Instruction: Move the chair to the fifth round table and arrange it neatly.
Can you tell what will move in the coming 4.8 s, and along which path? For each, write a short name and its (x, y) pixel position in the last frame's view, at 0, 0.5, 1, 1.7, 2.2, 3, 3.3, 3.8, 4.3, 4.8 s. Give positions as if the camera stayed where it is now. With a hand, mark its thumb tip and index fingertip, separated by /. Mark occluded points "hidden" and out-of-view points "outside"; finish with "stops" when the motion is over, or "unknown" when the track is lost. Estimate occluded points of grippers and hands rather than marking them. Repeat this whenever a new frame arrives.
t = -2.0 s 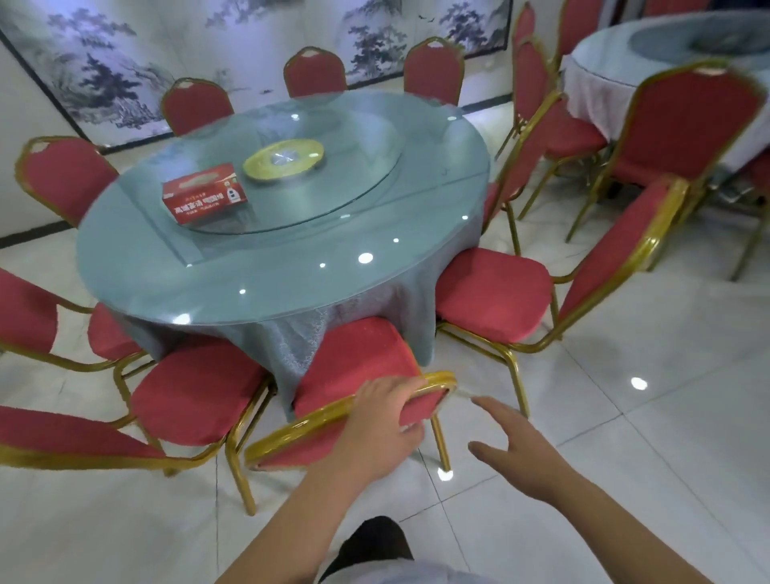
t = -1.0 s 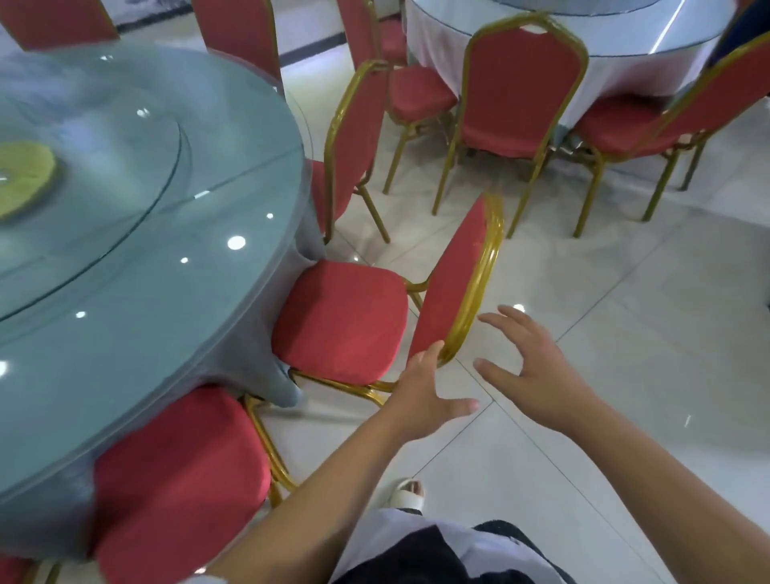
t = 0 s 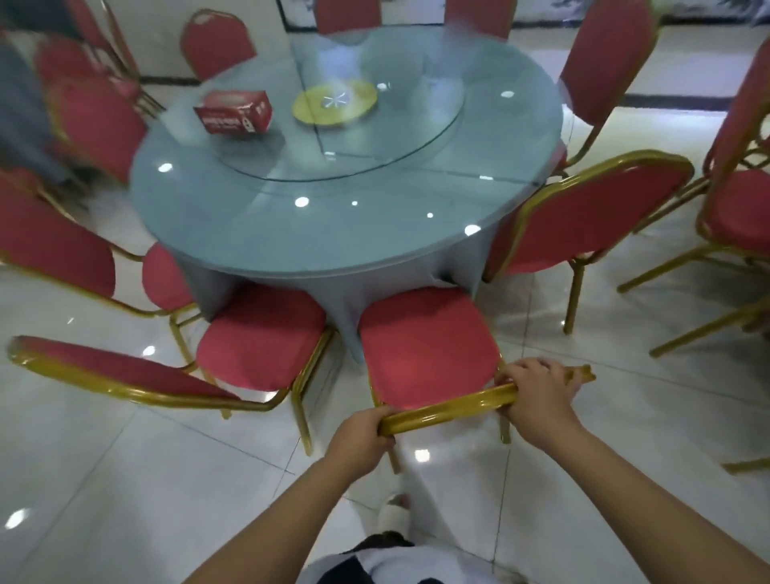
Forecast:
red chair with gold frame: (443, 367) (428, 334) (427, 336) (433, 345) (435, 339) (448, 343) stops
red chair with gold frame: (571, 223) (571, 223) (571, 223) (571, 223) (571, 223) (571, 223) (571, 223) (589, 215) (643, 225) (602, 201)
left hand: (389, 440)/(407, 415) (383, 392)/(395, 385) (385, 382)/(394, 373) (412, 405)/(429, 380) (478, 385)/(467, 351) (615, 263)/(578, 215) (570, 209)/(535, 183) (628, 200)/(625, 198) (757, 199)/(736, 194) (717, 173)/(700, 163)
right hand: (492, 400)/(492, 383) (484, 347)/(480, 334) (487, 343)/(481, 331) (512, 346)/(508, 344) (536, 371)/(507, 318) (720, 294)/(722, 261) (728, 192)/(724, 184) (692, 133)/(697, 157) outside (719, 112)/(723, 103)

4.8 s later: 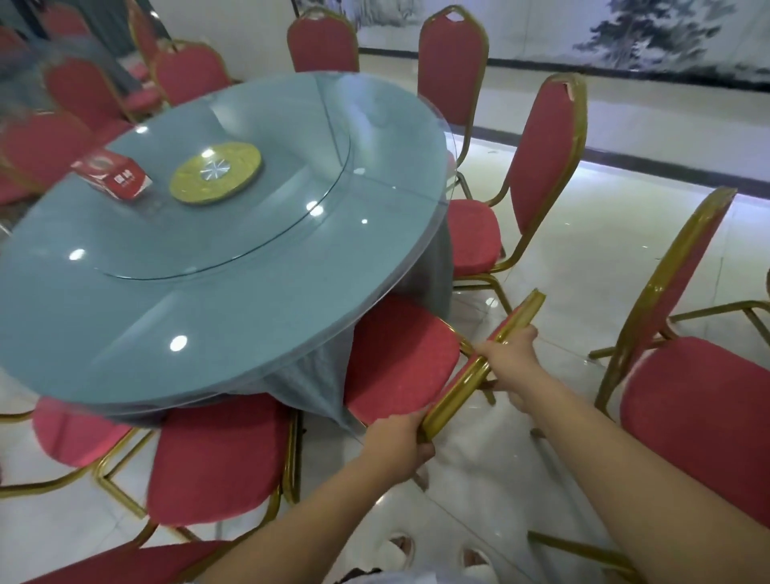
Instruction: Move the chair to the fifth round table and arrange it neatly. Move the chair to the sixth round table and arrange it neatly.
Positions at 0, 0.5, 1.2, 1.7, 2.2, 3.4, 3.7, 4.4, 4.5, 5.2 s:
red chair with gold frame: (427, 367) (409, 355) (410, 374) (410, 384) (405, 380) (454, 361) (454, 361) (454, 361) (454, 361) hidden
left hand: (432, 446)/(439, 412) (400, 425)/(411, 393) (404, 462)/(397, 417) (365, 519)/(352, 467) (419, 465)/(407, 406) outside/(164, 570) outside outside outside outside
right hand: (475, 350)/(510, 326) (436, 336)/(456, 323) (444, 346)/(467, 342) (421, 416)/(456, 350) (412, 424)/(440, 370) outside/(263, 562) outside outside outside outside

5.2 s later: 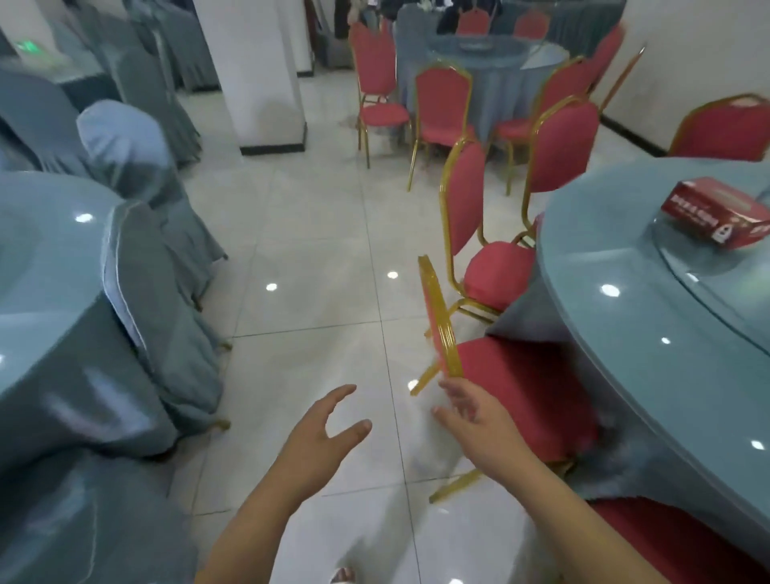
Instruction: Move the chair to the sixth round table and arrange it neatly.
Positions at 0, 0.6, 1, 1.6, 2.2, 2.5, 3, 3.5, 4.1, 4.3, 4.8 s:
left hand: (366, 420)/(355, 384) (332, 237)/(331, 223) (335, 177)/(335, 167) (348, 117)/(350, 112) (380, 89)/(381, 84) (390, 80)/(390, 76) (421, 62)/(425, 56) (427, 76)/(433, 71) (425, 71)/(429, 71) stops
right hand: (431, 408)/(436, 383) (382, 230)/(392, 225) (377, 164)/(384, 159) (381, 119)/(389, 117) (411, 88)/(418, 88) (422, 74)/(429, 73) (442, 59)/(453, 55) (451, 77)/(454, 78) (452, 68)/(452, 69) stops

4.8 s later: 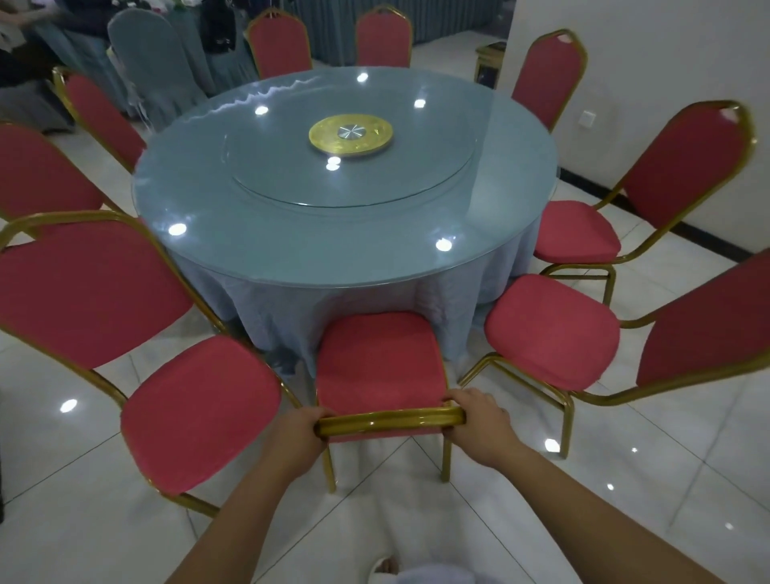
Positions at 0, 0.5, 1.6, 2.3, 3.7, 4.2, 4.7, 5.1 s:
red chair with gold frame: (385, 385) (411, 389) stops
red chair with gold frame: (602, 343) (602, 343) (602, 343) (593, 312) (552, 300) (556, 306) stops
left hand: (321, 442)/(341, 428) (498, 456)/(500, 405) outside (754, 306)/(751, 268) (678, 294)/(680, 289) (686, 301)/(683, 295) (706, 307)/(695, 295) outside
right hand: (441, 430)/(437, 404) (541, 445)/(546, 404) outside (761, 266)/(740, 242) (718, 237)/(716, 240) (717, 247)/(719, 249) (732, 249)/(712, 248) outside

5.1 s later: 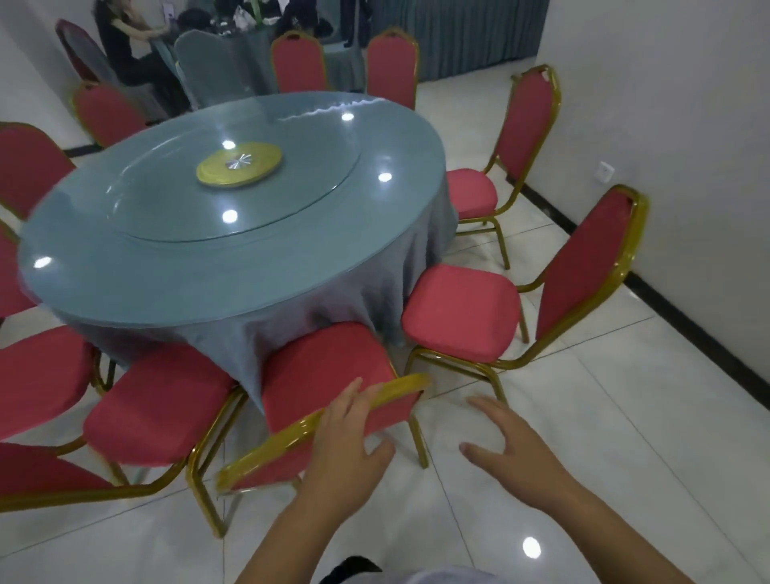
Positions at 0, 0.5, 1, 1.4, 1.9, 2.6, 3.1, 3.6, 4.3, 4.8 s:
red chair with gold frame: (511, 307) (511, 307) (511, 307) (505, 300) (507, 304) (467, 283) (461, 285) (459, 284) (464, 285) (468, 281)
left hand: (393, 436)/(388, 380) (569, 392)/(552, 337) (646, 264)/(609, 233) (639, 262)/(607, 229) (629, 259)/(609, 224) (564, 240)/(559, 222) (553, 234)/(548, 217) (551, 230)/(550, 216) (559, 237)/(555, 221) (570, 234)/(553, 222)
right hand: (459, 441)/(465, 394) (616, 373)/(631, 335) (669, 235)/(675, 209) (640, 216)/(621, 191) (624, 205)/(606, 206) (576, 196)/(573, 198) (567, 204)/(552, 186) (564, 197)/(560, 193) (574, 193)/(572, 196) (606, 196)/(581, 173)

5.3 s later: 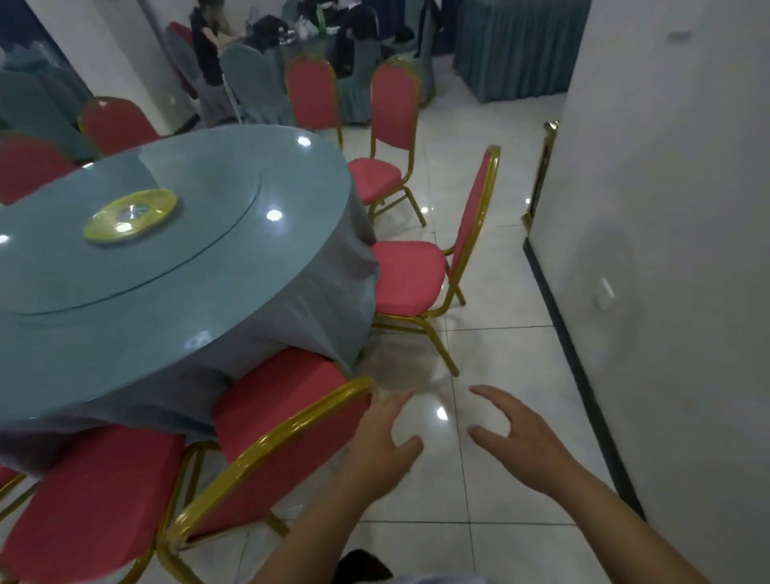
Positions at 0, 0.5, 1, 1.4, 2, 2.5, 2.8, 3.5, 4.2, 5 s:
red chair with gold frame: (433, 265) (433, 265) (433, 265) (432, 254) (432, 264) (415, 269) (406, 268) stops
left hand: (423, 434)/(416, 386) (471, 318)/(455, 291) (496, 202)/(475, 193) (486, 208)/(475, 193) (491, 217)/(482, 202) (463, 225)/(460, 222) (455, 220)/(453, 216) (451, 225)/(449, 219) (456, 227)/(455, 221) (460, 184)/(454, 178)
right hand: (468, 425)/(468, 382) (531, 315)/(531, 291) (527, 186)/(523, 173) (495, 171)/(475, 153) (496, 174)/(490, 176) (473, 172)/(465, 182) (463, 167)/(460, 180) (455, 178)/(454, 180) (464, 179)/(453, 180) (464, 165)/(463, 166)

